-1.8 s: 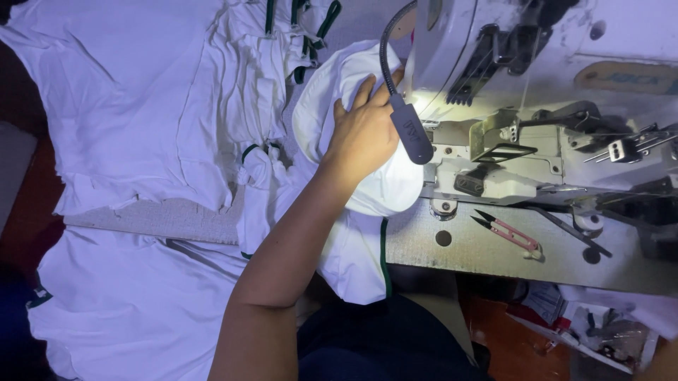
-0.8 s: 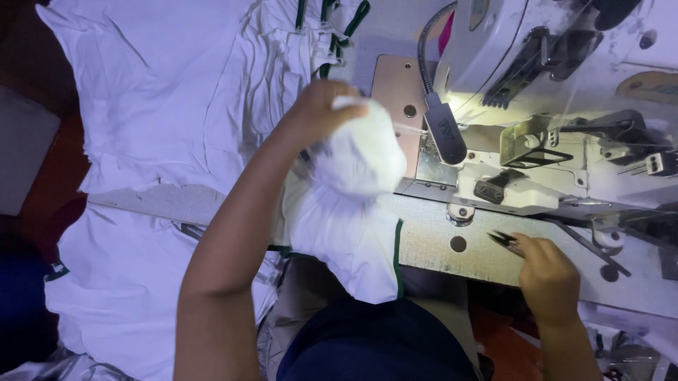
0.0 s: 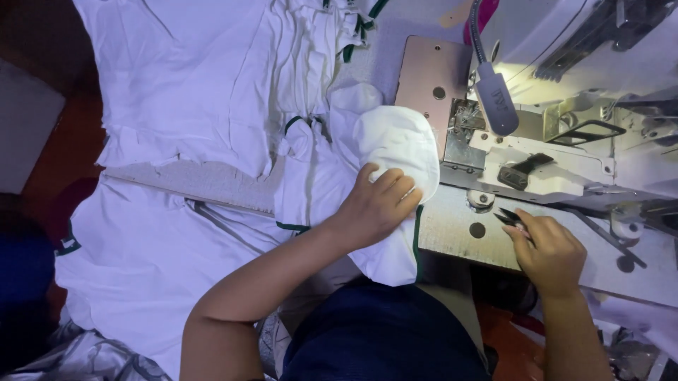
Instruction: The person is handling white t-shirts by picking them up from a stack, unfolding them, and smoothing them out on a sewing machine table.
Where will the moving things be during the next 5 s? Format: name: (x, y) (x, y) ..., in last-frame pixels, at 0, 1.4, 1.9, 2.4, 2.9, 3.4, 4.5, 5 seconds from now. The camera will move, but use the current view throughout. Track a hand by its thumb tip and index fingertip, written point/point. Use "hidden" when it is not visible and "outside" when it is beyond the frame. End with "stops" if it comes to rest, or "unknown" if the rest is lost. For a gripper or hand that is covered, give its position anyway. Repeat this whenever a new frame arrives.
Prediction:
white t-shirt with green trim: (355, 175) (4, 312) (142, 255) stops
white t-shirt with green trim: (185, 74) (185, 74) (179, 39) (217, 82) (286, 146) (317, 144) (318, 135) (321, 131)
pink thread snips: (523, 229) hidden (541, 232) stops
left hand: (401, 204)/(407, 202) outside (193, 298)/(200, 278) (149, 170)/(140, 166) (380, 245)/(393, 210) (448, 124)/(444, 119) (454, 115)/(448, 119) (455, 132)/(451, 130)
right hand: (502, 223)/(515, 210) (90, 243)/(86, 230) (219, 129)/(209, 128) (359, 207)/(361, 208) (438, 210)/(445, 195) (429, 191)/(429, 182) (438, 201)/(443, 184) (447, 183)/(452, 182)

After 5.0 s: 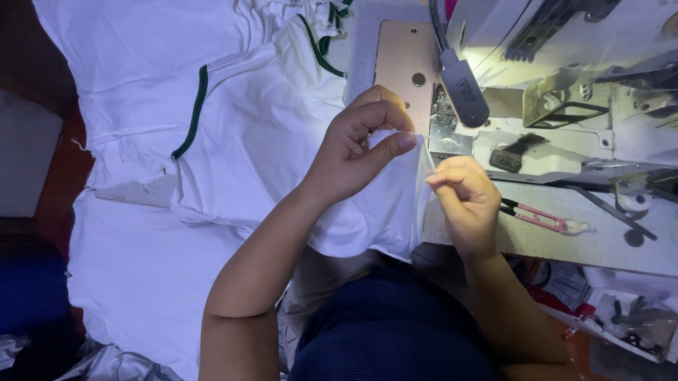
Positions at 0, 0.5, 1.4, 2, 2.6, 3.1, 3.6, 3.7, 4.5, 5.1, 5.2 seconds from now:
white t-shirt with green trim: (286, 148) (281, 149) (275, 152) (290, 150) (307, 217) (365, 196) (364, 193) (363, 194) (386, 226) (391, 241) (394, 240)
left hand: (419, 138)/(416, 136) (411, 137)/(408, 135) (399, 130)/(396, 128) (398, 187)/(391, 190) (287, 293)/(280, 265) (416, 98)/(393, 111) (397, 91)/(380, 112) (397, 92)/(381, 112) (343, 191)/(369, 182) (346, 205)/(348, 213) (351, 211)/(356, 211)
right hand: (429, 182)/(433, 181) (403, 190)/(412, 188) (392, 203)/(398, 197) (405, 199)/(406, 201) (471, 197)/(462, 192) (457, 209)/(468, 191) (458, 188)/(461, 187) (464, 188)/(462, 187) (494, 198)/(477, 196) (468, 200)/(475, 194) (476, 192)/(472, 190)

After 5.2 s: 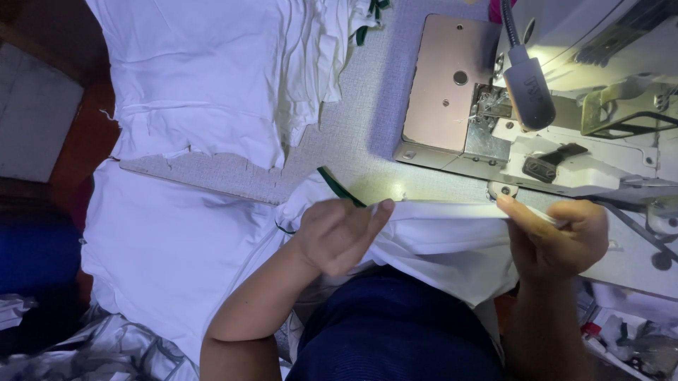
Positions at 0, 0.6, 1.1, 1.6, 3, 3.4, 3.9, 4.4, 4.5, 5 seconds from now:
white t-shirt with green trim: (424, 238) (404, 208) (419, 194) (418, 193) (382, 209) (323, 167) (313, 174) (408, 203) (407, 200) (406, 172)
left hand: (380, 205)/(387, 205) (467, 96)/(466, 88) (463, 71)/(467, 71) (473, 70)/(485, 72) (308, 251)/(281, 260) (177, 131)/(201, 112) (168, 117)/(182, 123) (406, 181)/(395, 112) (403, 163)/(398, 124) (370, 116)/(366, 99)
right hand: (511, 197)/(508, 195) (458, 240)/(462, 216) (463, 218)/(461, 203) (457, 228)/(454, 212) (505, 155)/(490, 162) (487, 143)/(469, 120) (455, 140)/(451, 145) (442, 275)/(430, 264) (439, 303)/(427, 290) (445, 269)/(433, 260)

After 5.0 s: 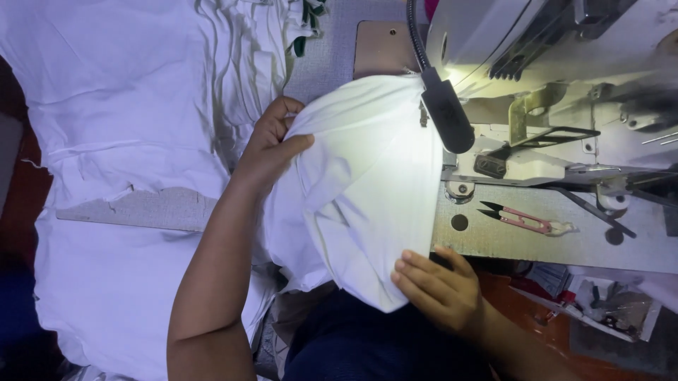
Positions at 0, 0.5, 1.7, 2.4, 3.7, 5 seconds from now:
white t-shirt with green trim: (355, 190) (346, 166) (335, 162) (356, 167) (291, 191) (357, 185)
left hand: (311, 136)/(305, 118) (295, 95)/(283, 75) (384, 237)/(378, 186) (318, 126)/(346, 125) (177, 140)/(172, 158) (403, 112)/(425, 81)
right hand: (405, 286)/(393, 277) (414, 217)/(399, 209) (405, 254)/(390, 245) (408, 248)/(399, 239) (420, 152)/(413, 152) (403, 252)/(396, 249)

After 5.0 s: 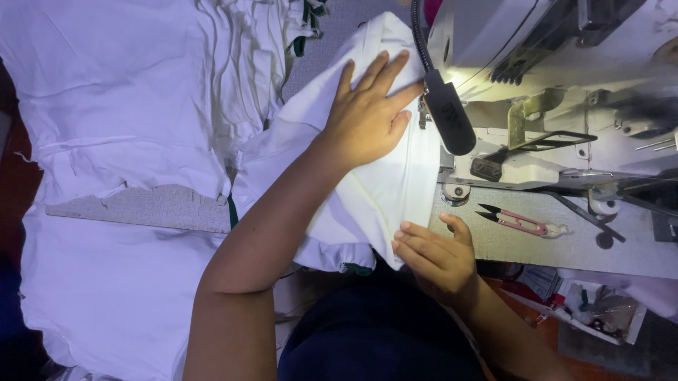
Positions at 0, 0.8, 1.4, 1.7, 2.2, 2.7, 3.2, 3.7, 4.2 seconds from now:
white t-shirt with green trim: (355, 185) (341, 175) (285, 186) (314, 239) (364, 209) (364, 200) (370, 169) (375, 202) (367, 200)
left hand: (402, 114)/(424, 84) (325, 134)/(330, 133) (137, 122)/(133, 128) outside (322, 130)/(329, 88) (395, 129)/(399, 89) (353, 205)/(356, 170) (394, 247)/(380, 178) (315, 151)/(331, 147)
right hand: (400, 253)/(394, 250) (429, 190)/(416, 184) (416, 158)/(413, 160) (378, 266)/(366, 269) (383, 324)/(375, 321) (398, 270)/(386, 260) (413, 206)/(400, 204) (391, 295)/(384, 295) (398, 308)/(387, 299)

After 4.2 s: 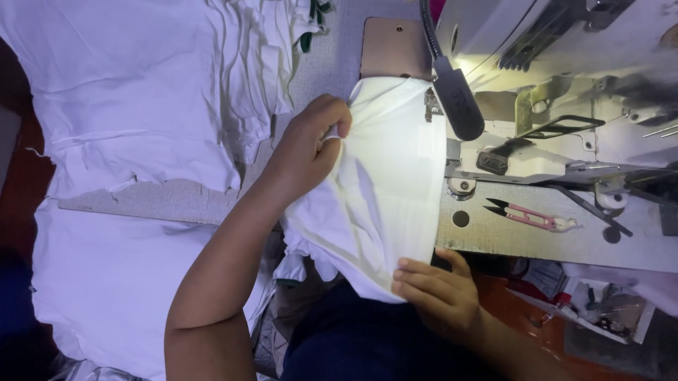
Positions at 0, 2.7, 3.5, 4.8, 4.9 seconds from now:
white t-shirt with green trim: (376, 190) (384, 165) (356, 194) (379, 263) (241, 301)
left hand: (325, 142)/(341, 138) (409, 92)/(425, 65) (370, 125)/(369, 123) (196, 347)/(194, 342) (76, 378)/(78, 360)
right hand: (407, 297)/(396, 290) outside (491, 180)/(509, 153) unknown

